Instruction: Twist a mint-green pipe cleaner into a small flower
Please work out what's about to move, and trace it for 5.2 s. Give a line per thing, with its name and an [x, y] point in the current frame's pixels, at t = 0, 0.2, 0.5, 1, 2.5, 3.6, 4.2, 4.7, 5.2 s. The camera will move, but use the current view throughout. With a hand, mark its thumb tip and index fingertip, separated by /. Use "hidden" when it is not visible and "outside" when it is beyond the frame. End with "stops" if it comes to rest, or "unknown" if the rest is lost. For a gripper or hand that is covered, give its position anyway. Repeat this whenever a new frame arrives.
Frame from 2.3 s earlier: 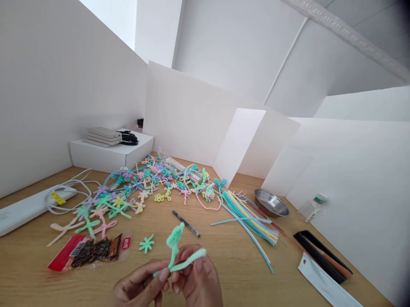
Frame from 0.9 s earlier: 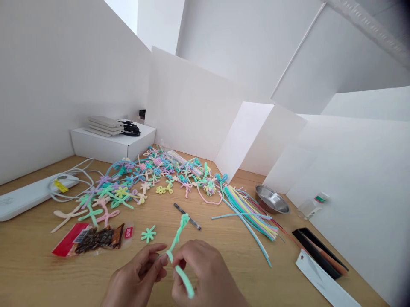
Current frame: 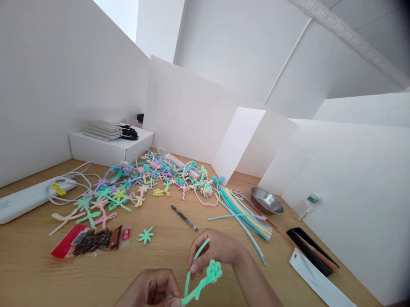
mint-green pipe cleaner flower with stem: [199, 288] [199, 285] [190, 267] [179, 241] [177, 252] [178, 263] [175, 260] [176, 263] [160, 250]
right hand: [194, 274]/[191, 267] [194, 270]/[191, 265] [190, 268]/[180, 271] [185, 272]/[183, 273] [191, 271]/[174, 259] [182, 269]/[182, 273] [182, 267]/[184, 269] [174, 289]/[175, 287] [171, 292]/[166, 291]

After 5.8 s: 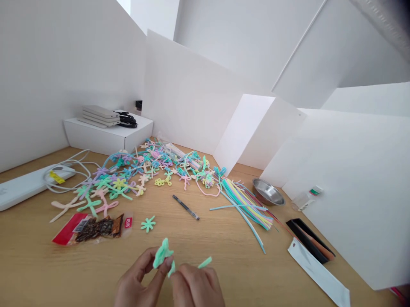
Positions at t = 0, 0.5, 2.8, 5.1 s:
mint-green pipe cleaner flower with stem: [165, 257] [154, 246] [153, 255] [150, 262]
left hand: [177, 259]/[169, 257] [167, 254]/[162, 251] [172, 257]/[172, 271] [167, 262]/[161, 261]

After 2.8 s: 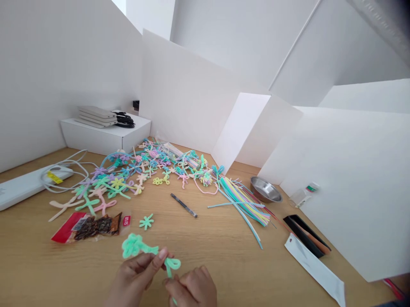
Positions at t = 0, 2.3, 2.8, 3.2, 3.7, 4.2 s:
mint-green pipe cleaner flower with stem: [150, 250] [147, 256] [145, 261] [158, 255] [152, 247] [149, 256]
left hand: [169, 251]/[169, 265] [164, 256]/[158, 255] [163, 265]/[153, 257] [169, 268]/[171, 269] [164, 254]/[166, 251] [167, 262]/[163, 265]
right hand: [180, 276]/[167, 284] [196, 276]/[189, 271] [177, 295]/[165, 301] unknown

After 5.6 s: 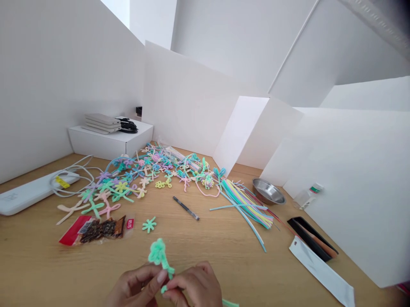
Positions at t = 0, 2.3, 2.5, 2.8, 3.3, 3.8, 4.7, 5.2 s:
mint-green pipe cleaner flower with stem: [165, 263] outside [189, 295] [176, 254] [174, 251] [176, 255] [174, 260] [177, 266]
right hand: [169, 291]/[170, 288] [192, 301]/[191, 300] [183, 291]/[182, 288] [177, 275]/[173, 285] [178, 283]/[169, 276] [183, 276]/[175, 277] [189, 273]/[185, 277] [191, 273]/[185, 278]

